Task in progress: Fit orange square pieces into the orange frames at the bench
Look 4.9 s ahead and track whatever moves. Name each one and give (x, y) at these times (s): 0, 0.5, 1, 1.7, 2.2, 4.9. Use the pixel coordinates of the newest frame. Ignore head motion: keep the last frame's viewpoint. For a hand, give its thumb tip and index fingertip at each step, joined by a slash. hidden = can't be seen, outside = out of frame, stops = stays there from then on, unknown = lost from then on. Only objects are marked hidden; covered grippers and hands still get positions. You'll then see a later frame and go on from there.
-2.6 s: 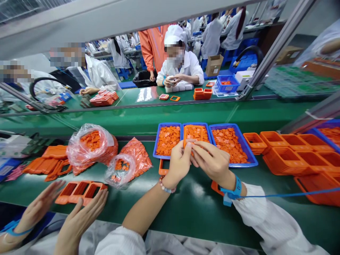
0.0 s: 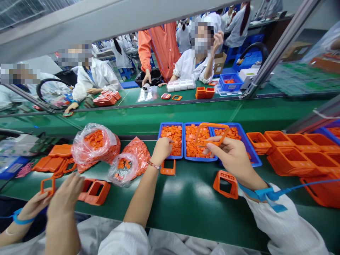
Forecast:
orange plastic frame: (212, 135) (203, 136) (203, 134) (198, 141) (199, 141) (202, 144)
left hand: (176, 142)/(175, 140) (191, 146)/(190, 147) (193, 143)/(191, 144) (197, 146)/(193, 147) (195, 145)/(192, 156) (193, 165)/(189, 153)
right hand: (205, 144)/(206, 144) (200, 144)/(200, 145) (199, 144)/(198, 145) (197, 150)/(194, 151) (197, 150)/(195, 152) (209, 144)/(196, 153)

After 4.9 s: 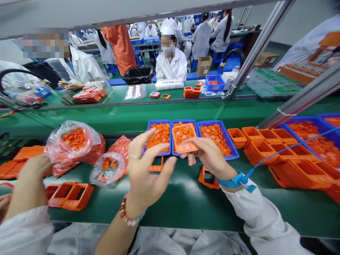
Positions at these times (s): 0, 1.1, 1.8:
orange plastic frame: (185, 139) (157, 167) (157, 164)
left hand: (176, 159)/(172, 147) (155, 177)/(156, 170) (156, 172)/(155, 166)
right hand: (191, 139)/(181, 148) (220, 127)/(207, 133) (211, 131)/(201, 136)

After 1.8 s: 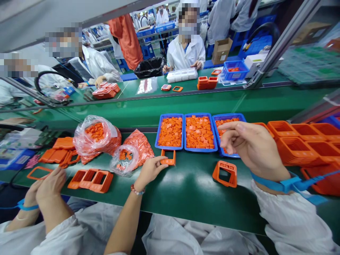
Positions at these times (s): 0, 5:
orange plastic frame: (225, 174) (197, 132)
left hand: (168, 165)/(167, 159) (203, 138)/(201, 132)
right hand: (233, 125)/(219, 130) (220, 128)/(217, 131)

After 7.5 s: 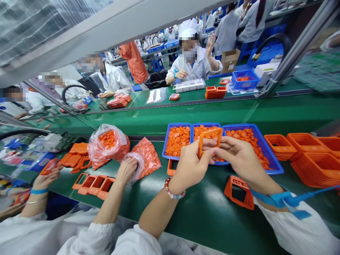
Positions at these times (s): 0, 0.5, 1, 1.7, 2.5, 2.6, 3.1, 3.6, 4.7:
orange plastic frame: (210, 142) (212, 144) (190, 130) (194, 129) (209, 132) (211, 133) (214, 133) (229, 131) (213, 135)
left hand: (145, 160)/(137, 168) (207, 149)/(204, 142) (198, 136)/(193, 136) (199, 135)/(196, 134) (214, 142)/(215, 136) (214, 142)/(215, 137) (209, 137)/(213, 141) (179, 141)/(179, 139) (205, 141)/(203, 143)
right hand: (211, 149)/(210, 143) (211, 148)/(215, 154) (216, 147)/(213, 148) (211, 143)/(208, 142) (215, 140)/(220, 144) (214, 141)/(220, 145) (215, 141)/(215, 141) (225, 140)/(233, 136) (212, 144)/(216, 144)

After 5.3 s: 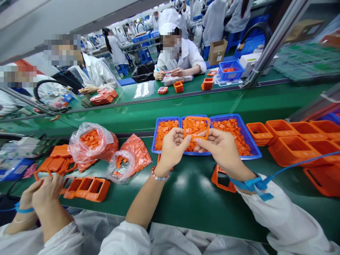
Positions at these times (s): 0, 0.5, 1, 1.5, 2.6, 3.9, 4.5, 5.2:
orange plastic frame: (196, 129) (197, 135) (198, 137) (197, 137) (201, 135) (171, 162) (165, 163) (165, 164)
left hand: (194, 136)/(186, 135) (187, 137)/(183, 143) (186, 141)/(183, 146) (185, 141)/(183, 146) (193, 144)/(190, 157) (169, 175)/(175, 168) (162, 173)/(166, 170) (163, 173)/(168, 169)
right hand: (193, 139)/(200, 139) (206, 135)/(198, 144) (212, 136)/(199, 149) (211, 136)/(199, 149) (196, 152)/(199, 162) (178, 165)/(187, 181) (190, 155)/(194, 172) (187, 159)/(192, 173)

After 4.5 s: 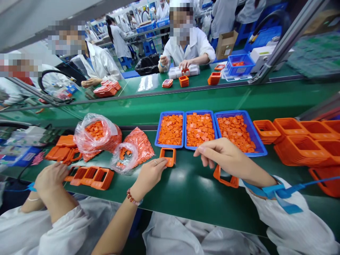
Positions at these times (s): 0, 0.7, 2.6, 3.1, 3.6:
stack of orange frames: (168, 159) (168, 159) (147, 198) (200, 246) (237, 225)
right hand: (196, 148)/(199, 165) (192, 152)/(196, 166) (160, 207)/(156, 206) (195, 250)/(186, 232) (217, 232)/(208, 229)

